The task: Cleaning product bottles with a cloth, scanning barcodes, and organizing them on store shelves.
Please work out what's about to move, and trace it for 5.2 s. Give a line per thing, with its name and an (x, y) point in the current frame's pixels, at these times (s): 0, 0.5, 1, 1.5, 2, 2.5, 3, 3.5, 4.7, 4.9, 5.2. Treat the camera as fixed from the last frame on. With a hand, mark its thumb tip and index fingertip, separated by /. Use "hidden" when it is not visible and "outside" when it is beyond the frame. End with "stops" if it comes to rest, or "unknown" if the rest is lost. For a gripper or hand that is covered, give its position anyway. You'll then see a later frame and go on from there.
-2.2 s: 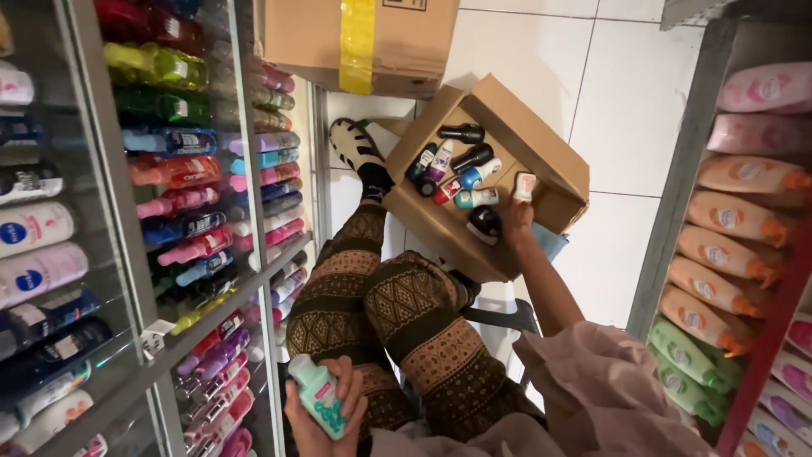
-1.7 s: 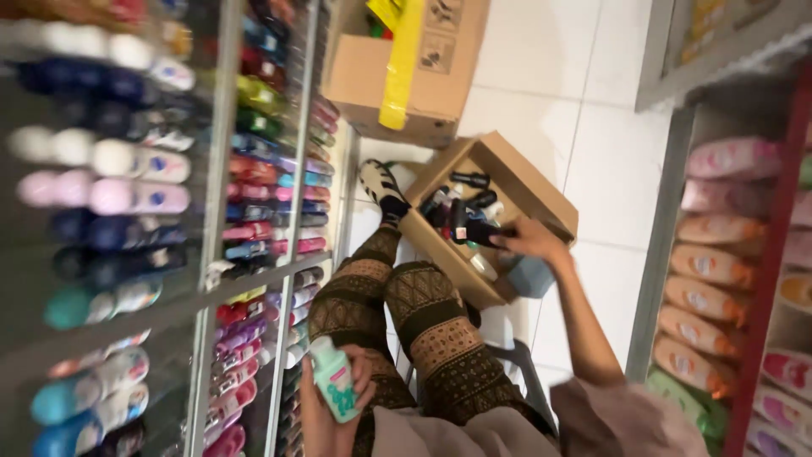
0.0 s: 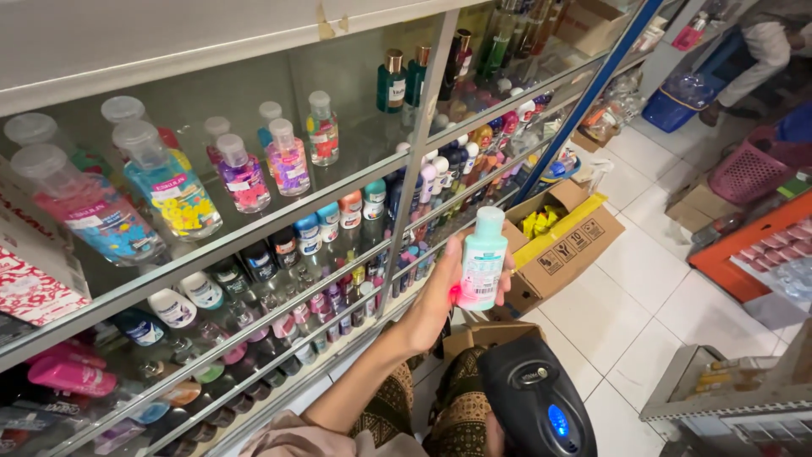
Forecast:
mint green bottle: (482, 260) (483, 264) (479, 277) (391, 319) (384, 342) (384, 353) (435, 320) (417, 284) (318, 142) (313, 141) (311, 140)
black barcode scanner: hidden hidden (555, 394) (569, 391) (507, 419) (500, 425) stops
left hand: (451, 237)/(508, 231) (449, 241)/(506, 247) (487, 269)/(501, 257) (394, 302)/(397, 316) (388, 326)/(397, 337) (386, 332)/(393, 348) (433, 314)/(437, 319) (421, 294)/(417, 275) (283, 204)/(278, 176) (282, 203)/(277, 180) (282, 204)/(277, 184)

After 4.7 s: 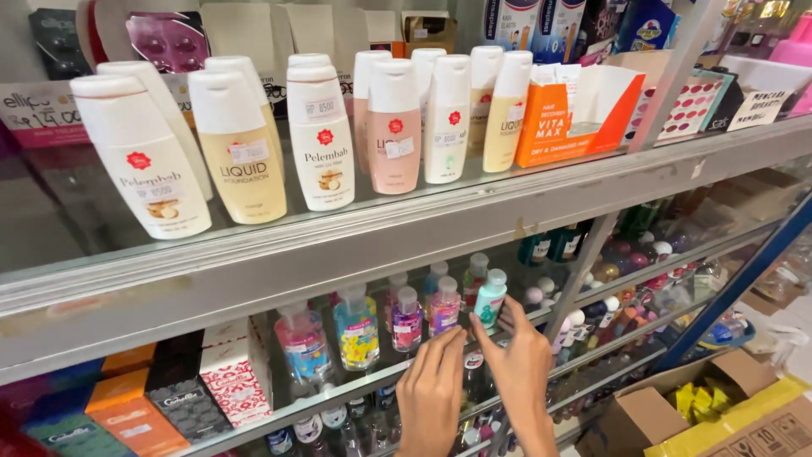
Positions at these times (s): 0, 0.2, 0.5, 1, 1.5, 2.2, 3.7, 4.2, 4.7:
left hand: (458, 357)/(459, 331) (457, 356)/(456, 334) (456, 356)/(455, 337) (453, 357)/(452, 338) (451, 356)/(450, 338) (451, 355)/(451, 340) outside outside outside
right hand: (475, 316)/(502, 296) (471, 317)/(498, 295) (464, 310)/(497, 290) (460, 304)/(490, 297) (458, 307)/(487, 291) (461, 317)/(488, 296) outside outside outside

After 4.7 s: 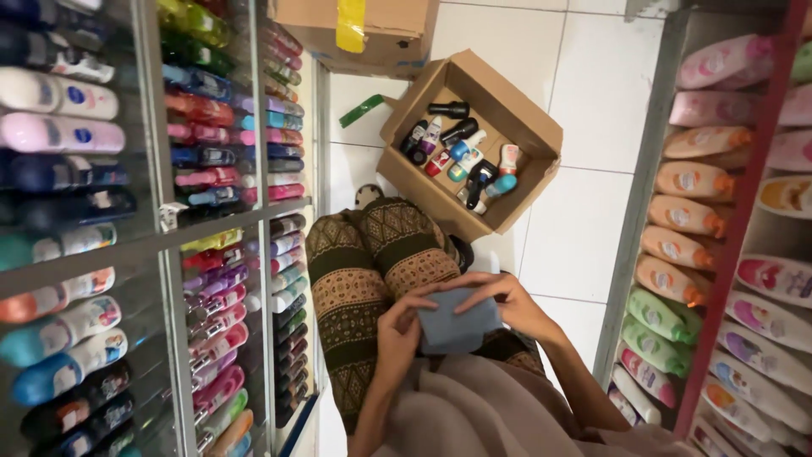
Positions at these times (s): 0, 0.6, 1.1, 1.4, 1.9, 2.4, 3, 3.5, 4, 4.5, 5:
blue-grey cloth: (457, 320) (455, 349) (402, 380) outside outside (333, 336) (356, 306) (383, 363) (371, 404) (335, 431) outside
left hand: (423, 315)/(434, 303) (428, 334)/(425, 308) (367, 442)/(354, 420) outside outside outside outside (408, 387)/(405, 386) (406, 442)/(374, 432) unknown
right hand: (468, 312)/(455, 307) (511, 356)/(464, 346) (424, 347)/(408, 326) (340, 450)/(320, 444) outside (337, 340)/(323, 330) (365, 305)/(350, 295) (386, 368)/(386, 355) (376, 393)/(374, 386) unknown

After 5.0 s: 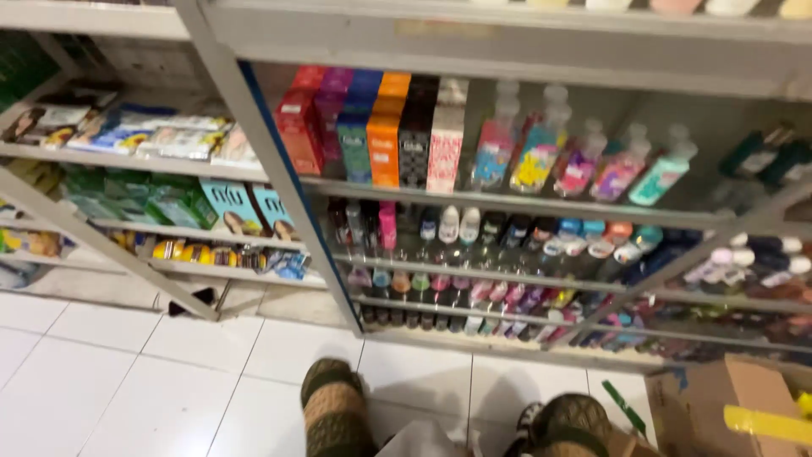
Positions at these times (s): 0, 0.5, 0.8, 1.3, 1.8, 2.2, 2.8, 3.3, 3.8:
blue-grey cloth: (438, 352) (438, 312) (409, 267) (442, 265) (536, 275) (482, 273) (402, 272) (450, 279) (490, 285)
left hand: outside/(423, 437) (414, 323)/(425, 305) (394, 278)/(403, 255) (434, 284)/(436, 256) (521, 296)/(536, 274) (473, 301)/(484, 277) (397, 299)/(400, 270) (439, 300)/(445, 272) (488, 305)/(486, 275)
right hand: (448, 446)/(440, 445) (454, 329)/(438, 303) (428, 287)/(410, 257) (454, 289)/(442, 259) (549, 307)/(546, 279) (484, 304)/(491, 272) (411, 298)/(402, 266) (463, 304)/(451, 272) (502, 310)/(494, 277)

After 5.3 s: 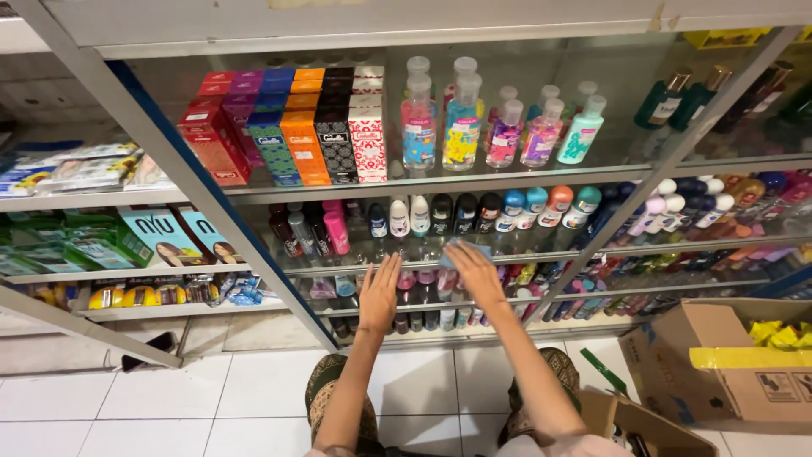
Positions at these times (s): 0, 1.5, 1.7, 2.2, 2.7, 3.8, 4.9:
blue-grey cloth: (467, 254) (559, 259) (543, 267) (409, 283) (329, 292) (448, 272) (516, 258)
left hand: (387, 288)/(397, 256) (390, 293)/(398, 258) (393, 295)/(398, 259) (385, 304)/(379, 270) (319, 314)/(311, 291) (333, 239)/(334, 218) (329, 246)/(334, 217)
right hand: (463, 279)/(445, 247) (548, 262)/(560, 237) (532, 276)/(542, 243) (402, 297)/(396, 261) (339, 296)/(326, 279) (453, 287)/(435, 258) (512, 268)/(501, 245)

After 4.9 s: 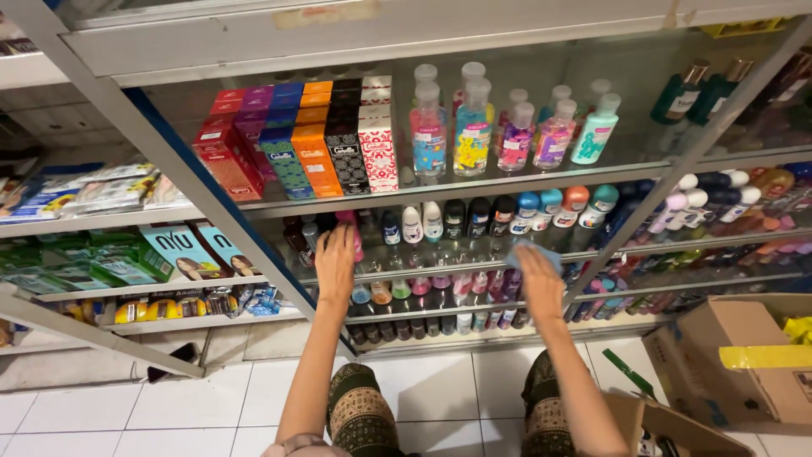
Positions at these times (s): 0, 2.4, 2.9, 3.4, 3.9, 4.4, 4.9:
blue-grey cloth: (534, 259) hidden hidden outside (585, 400) (559, 329) (462, 332)
white roll-on deodorant with blue cap: hidden outside outside outside (565, 380) (454, 339) (468, 377)
right hand: (531, 269)/(518, 247) outside outside outside (571, 380)/(570, 367) (566, 315)/(554, 302) (469, 348)/(454, 335)

